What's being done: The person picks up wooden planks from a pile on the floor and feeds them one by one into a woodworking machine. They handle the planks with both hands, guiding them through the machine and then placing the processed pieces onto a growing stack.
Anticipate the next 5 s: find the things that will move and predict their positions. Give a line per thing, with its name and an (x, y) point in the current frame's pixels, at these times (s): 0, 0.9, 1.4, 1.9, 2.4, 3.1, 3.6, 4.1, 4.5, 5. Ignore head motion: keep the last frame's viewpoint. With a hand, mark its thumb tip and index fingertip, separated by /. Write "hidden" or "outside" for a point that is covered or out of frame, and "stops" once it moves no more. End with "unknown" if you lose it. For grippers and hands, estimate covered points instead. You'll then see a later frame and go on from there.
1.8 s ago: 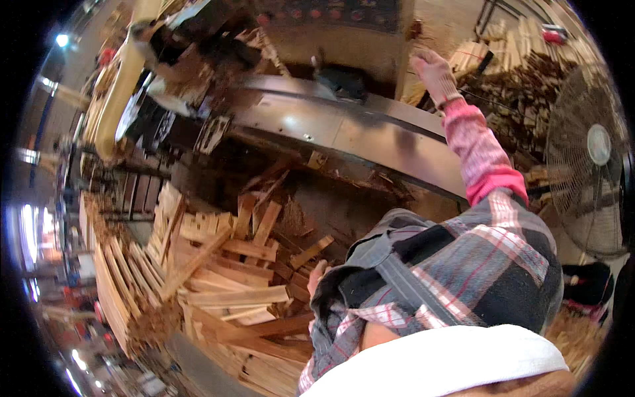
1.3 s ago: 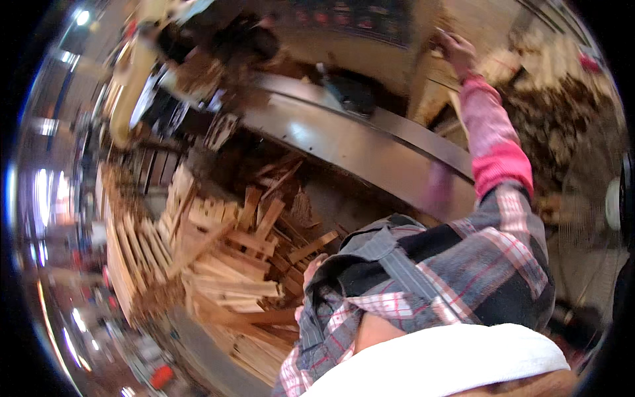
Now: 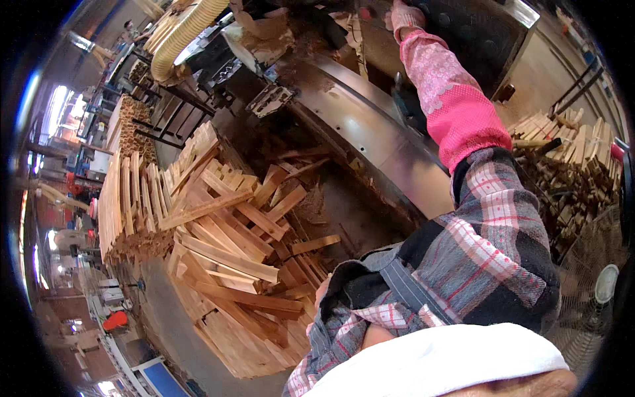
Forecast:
reddish curved wooden plank: (248, 299) (248, 299) (248, 299) (248, 299) (242, 296) (252, 323) (249, 216) (369, 138) (337, 96) (319, 74)
bundle of wooden planks: hidden hidden hidden hidden hidden hidden (208, 291) (208, 291) (219, 295) (226, 309)
left hand: (337, 280)/(335, 280) (329, 286)/(326, 280) (329, 277)/(325, 276) (291, 290)/(284, 284) (276, 299)/(270, 309) (260, 316)/(257, 311) (240, 297)/(219, 301) (242, 305)/(227, 308) (246, 300)/(236, 301) (254, 305)/(242, 311)
right hand: outside/(395, 6) (431, 10)/(422, 9) (448, 30)/(439, 37) (468, 39)/(464, 42) (348, 223)/(347, 216) (306, 307)/(302, 294) (314, 252)/(314, 230) (408, 174)/(419, 153) (383, 123)/(389, 116) (351, 74)/(359, 70)

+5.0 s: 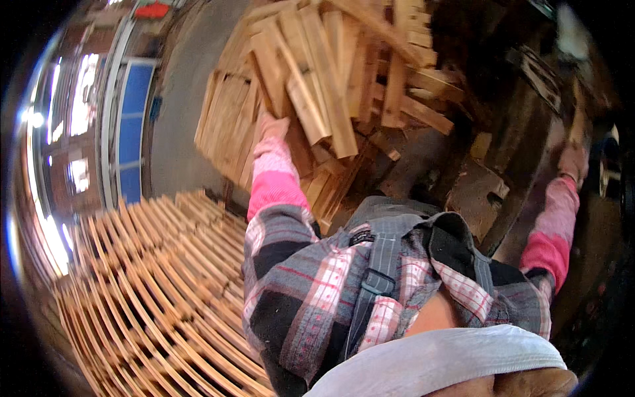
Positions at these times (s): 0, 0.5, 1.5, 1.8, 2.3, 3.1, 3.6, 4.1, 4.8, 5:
pale curved wooden plank: (328, 81) (346, 86) (302, 63) (465, 48) (572, 165) hidden hidden hidden hidden hidden
bundle of wooden planks: (276, 89) (304, 96) (262, 126) (262, 99) (422, 56) (484, 75) (513, 89) (522, 62) (499, 80) (513, 85)
curved wooden plank: hidden hidden hidden hidden hidden (509, 83) (569, 177) (594, 127) hidden hidden
curved wooden plank: hidden hidden hidden hidden hidden hidden (530, 97) (536, 69) (567, 181) (584, 150)
left hand: (296, 108)/(279, 99) (317, 110)/(290, 104) (280, 119)/(282, 110) (278, 80)/(298, 67) (387, 16)/(415, 17) (432, 46)/(473, 55) (456, 44)/(501, 60) (448, 38)/(496, 45) (459, 44)/(504, 60) (463, 45)/(507, 64)
right hand: (582, 153)/(584, 159) (378, 129)/(380, 122) (346, 101)/(360, 78) (465, 125)/(491, 105) (542, 205)/(549, 207) (462, 152)/(464, 132) (524, 224)/(538, 225) (513, 127)/(527, 109) (509, 230)/(526, 231) (551, 191)/(563, 190)

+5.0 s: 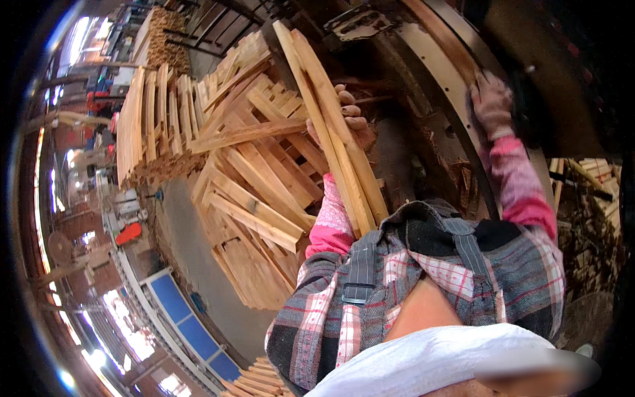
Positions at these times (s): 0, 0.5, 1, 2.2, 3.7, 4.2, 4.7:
bundle of wooden planks: (332, 129) (318, 130) (352, 119) (342, 115) (432, 2) hidden hidden
curved wooden plank: (443, 38) (422, 14) hidden hidden hidden hidden hidden
curved wooden plank: hidden (332, 125) (465, 79) hidden hidden hidden hidden
curved wooden plank: hidden hidden (256, 219) (256, 219) (259, 208) (281, 135) (470, 54)
curved wooden plank with dark knot: (256, 203) (256, 203) (256, 203) (256, 203) (256, 203) (256, 203) (266, 185)
left hand: (306, 119)/(338, 85) (291, 121)/(319, 84) (332, 97)/(347, 84) (324, 102)/(335, 100) (269, 203)/(271, 205) (312, 155)/(301, 151) (272, 185)/(269, 196)
right hand: (475, 86)/(480, 72) (371, 186)/(362, 154) (482, 136)/(490, 121) (477, 101)/(482, 86) (452, 30)/(459, 24) (361, 173)/(351, 141) (493, 121)/(500, 104)

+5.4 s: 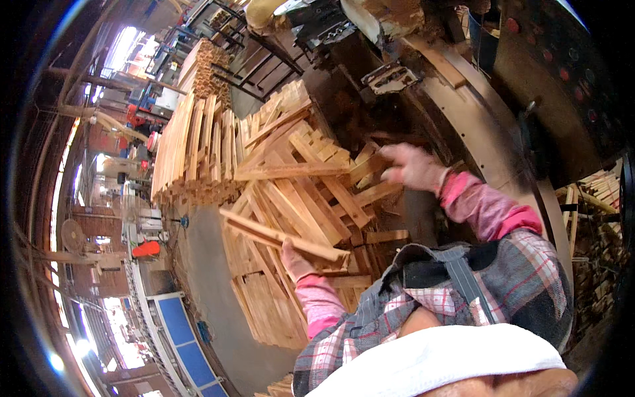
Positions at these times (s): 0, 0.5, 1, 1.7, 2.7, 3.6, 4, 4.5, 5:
curved wooden plank with dark knot: (283, 236) (427, 126) (463, 86) hidden hidden hidden hidden hidden hidden
curved wooden plank: (278, 244) (334, 159) (365, 171) (460, 127) (419, 78) hidden hidden hidden hidden
curved wooden plank: hidden (296, 221) (296, 221) (297, 222) (331, 179) (440, 73) hidden hidden hidden
curved wooden plank: hidden (287, 244) (287, 244) (287, 244) (287, 244) (294, 227) (383, 138) (470, 98) hidden
curved wooden plank: hidden hidden hidden hidden (294, 215) (294, 215) (294, 215) (297, 217) (300, 194)
left hand: (286, 243)/(293, 239) (354, 174)/(344, 165) (375, 187)/(372, 180) (307, 211)/(277, 215) (367, 202)/(359, 194) (309, 231)/(307, 224) (351, 190)/(326, 176) (316, 229)/(297, 228) (309, 203)/(319, 192)
right hand: (385, 178)/(381, 153) (462, 198)/(462, 181) (488, 115)/(492, 102) (489, 195)/(499, 168) (395, 222)/(392, 183) (446, 109)/(454, 98) (443, 211)/(451, 175) (500, 142)/(509, 131) (362, 224)/(354, 187)

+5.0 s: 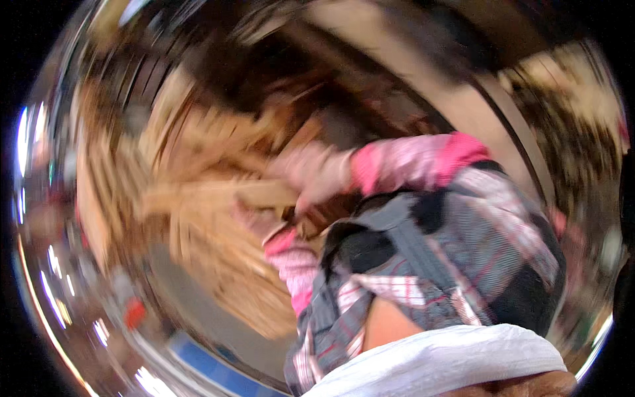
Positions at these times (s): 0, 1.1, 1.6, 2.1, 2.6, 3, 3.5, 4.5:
curved wooden plank: (223, 196) outside hidden hidden hidden hidden hidden hidden
curved wooden plank: hidden (274, 151) (367, 56) (328, 1) outside hidden hidden hidden
long curved wooden plank: (207, 174) (207, 174) (207, 174) (207, 174) (207, 174) (213, 170) (369, 51) hidden
curved wooden plank: (240, 182) (240, 182) (240, 182) (240, 182) (240, 182) (235, 183) (234, 198) (354, 59)
wide curved wooden plank: hidden (229, 208) (229, 208) (229, 208) (229, 208) (229, 208) (229, 208) (220, 189)
left hand: (237, 200)/(242, 183) (292, 151)/(292, 147) (273, 125)/(272, 127) (243, 155)/(239, 170) (260, 173)/(249, 182) (284, 173)/(268, 179) (304, 182)/(296, 168) (262, 170)/(233, 184)
right hand: (301, 194)/(274, 159) (351, 26)/(353, 7) (429, 125)/(432, 95) (384, 24)/(386, 14) (280, 128)/(262, 110) (269, 157)/(259, 140) (436, 99)/(440, 81) (425, 124)/(425, 95)

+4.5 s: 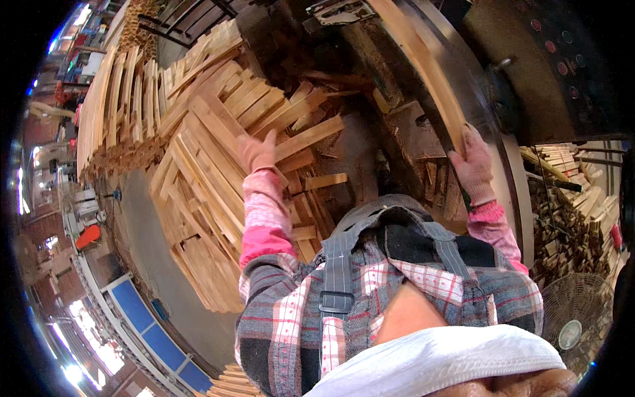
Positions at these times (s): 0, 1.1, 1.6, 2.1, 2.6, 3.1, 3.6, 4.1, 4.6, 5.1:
wide curved wooden plank: (230, 134) (286, 83) (445, 49) (399, 6) (432, 80) (413, 16) (387, 1) hidden hidden hidden
curved wooden plank: hidden (235, 148) (235, 148) (230, 146) (226, 143) (240, 159) (318, 72) (428, 38) (390, 5) hidden
curved wooden plank: hidden (221, 155) (221, 155) (221, 155) (221, 155) (221, 155) (221, 155) (213, 144) (250, 136) (441, 60)
left hand: (278, 135)/(243, 137) (323, 115)/(317, 102) (384, 129)/(380, 119) (264, 165)/(238, 173) (247, 168)/(231, 168) (253, 168)/(242, 166) (334, 105)/(322, 95) (236, 158)/(220, 159) (259, 141)/(257, 140) (401, 104)/(394, 92)
right hand: (451, 152)/(461, 127) (360, 146)/(362, 107) (460, 133)/(482, 114) (446, 54)/(456, 35) (472, 163)/(486, 143) (457, 65)/(464, 52) (374, 141)/(379, 102) (464, 106)/(473, 94) (359, 99)/(361, 66) (458, 136)/(477, 113)

